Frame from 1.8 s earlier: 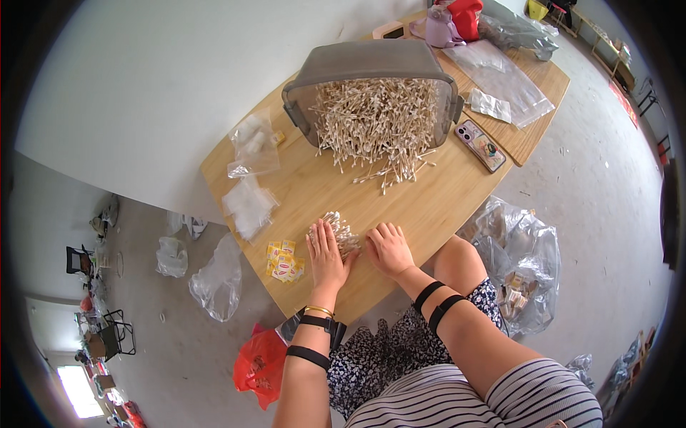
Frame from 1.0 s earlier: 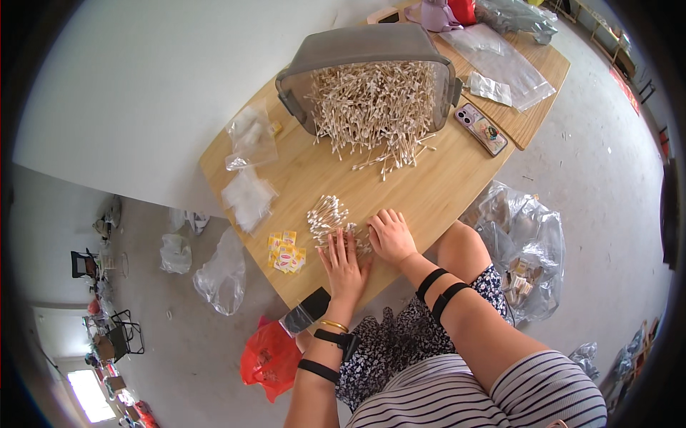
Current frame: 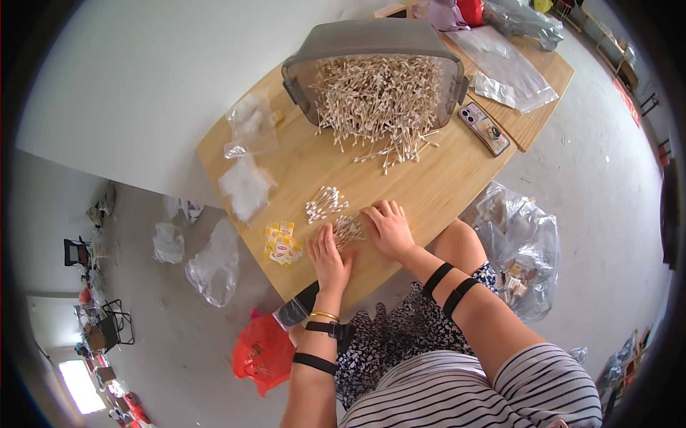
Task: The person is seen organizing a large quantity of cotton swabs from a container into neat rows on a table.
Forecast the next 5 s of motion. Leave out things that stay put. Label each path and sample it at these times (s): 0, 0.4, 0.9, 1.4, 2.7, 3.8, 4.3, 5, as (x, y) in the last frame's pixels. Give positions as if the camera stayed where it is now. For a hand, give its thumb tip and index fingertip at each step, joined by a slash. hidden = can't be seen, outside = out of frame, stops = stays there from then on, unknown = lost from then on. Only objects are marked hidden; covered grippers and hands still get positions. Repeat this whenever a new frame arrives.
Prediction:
left hand: (355, 250)/(330, 225) (357, 244)/(330, 223) (358, 240)/(337, 217) (361, 246)/(332, 222) (362, 248)/(327, 209) (326, 233)/(327, 228) (370, 250)/(340, 223) (373, 253)/(343, 228)
right hand: (371, 224)/(367, 213) (358, 221)/(350, 215) (353, 222)/(345, 211) (382, 205)/(379, 190) (377, 208)/(376, 193) stops

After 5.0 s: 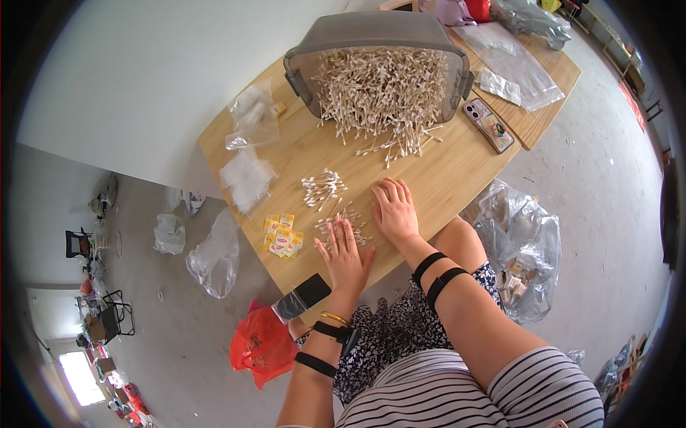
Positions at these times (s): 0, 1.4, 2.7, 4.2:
bunch of cotton swabs: (343, 228) (349, 226) (347, 231) (346, 213)
left hand: (372, 247)/(343, 221) (357, 245)/(337, 205) (359, 244)/(332, 214) (353, 222)/(339, 205)
right hand: (375, 203)/(375, 187) (375, 203)/(375, 190) (362, 209)/(356, 203) (366, 212)/(368, 203)

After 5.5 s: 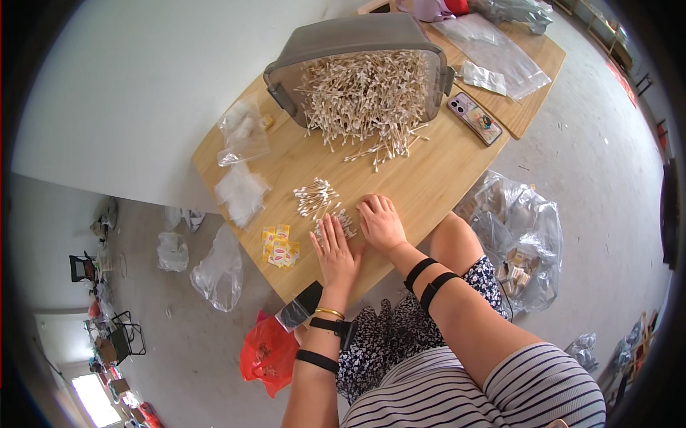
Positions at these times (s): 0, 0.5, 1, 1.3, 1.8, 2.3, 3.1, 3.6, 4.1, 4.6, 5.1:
bunch of cotton swabs: (339, 224) (328, 210) (325, 210) (329, 213) (327, 220) (331, 226) (330, 230) (330, 233) (333, 233) (336, 231) (334, 220)
left hand: (363, 245)/(333, 218) (346, 218)/(314, 198) (349, 226)/(321, 201) (353, 230)/(324, 205) (366, 252)/(340, 224) (370, 263)/(346, 236) (308, 237)/(312, 227) (311, 246)/(310, 244) (322, 232)/(320, 231) (357, 253)/(336, 227) (353, 244)/(334, 218)

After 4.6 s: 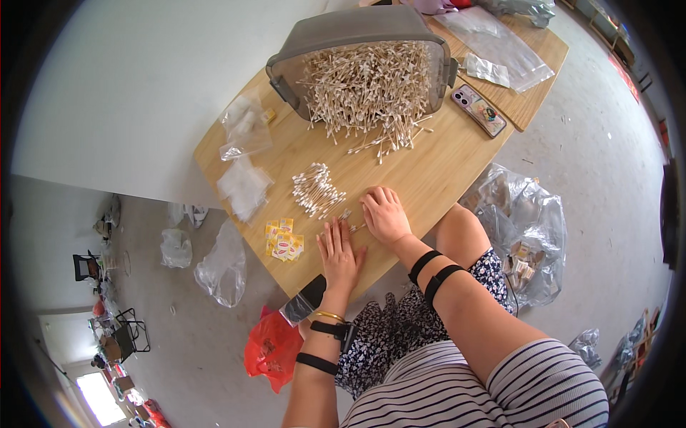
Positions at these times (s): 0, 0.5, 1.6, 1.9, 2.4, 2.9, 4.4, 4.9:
bunch of cotton swabs: (341, 225) (339, 214) (346, 210) (348, 209) (347, 211) (342, 215) stops

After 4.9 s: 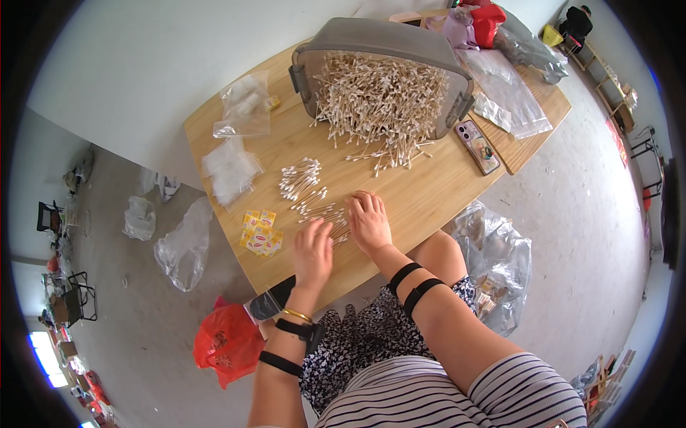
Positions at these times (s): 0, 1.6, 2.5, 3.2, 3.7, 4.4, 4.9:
bunch of cotton swabs: (330, 221) (312, 211) (321, 222) (326, 218) (319, 227) (320, 225) (320, 222)
left hand: (331, 242)/(329, 224) (314, 223)/(293, 205) (303, 212)/(286, 197) (326, 202)/(306, 183) (304, 194)/(301, 189) (330, 202)/(302, 175) unknown
right hand: (352, 213)/(350, 200) (323, 210)/(317, 194) (329, 190)/(323, 181) (355, 201)/(357, 181) (349, 203)/(355, 182) stops

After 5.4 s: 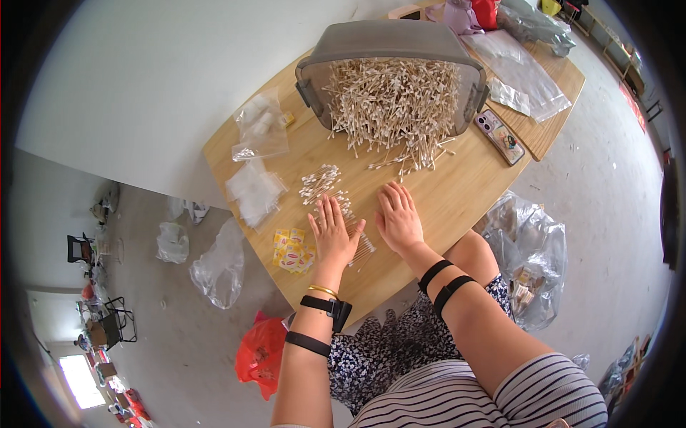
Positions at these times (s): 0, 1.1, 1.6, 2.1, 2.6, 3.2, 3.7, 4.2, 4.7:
left hand: (362, 221)/(330, 197) (376, 249)/(344, 218) (365, 236)/(334, 209) (358, 221)/(327, 199) (365, 276)/(336, 231) (384, 259)/(354, 231) (357, 232)/(324, 210) (321, 217)/(306, 199) (324, 224)/(309, 207)

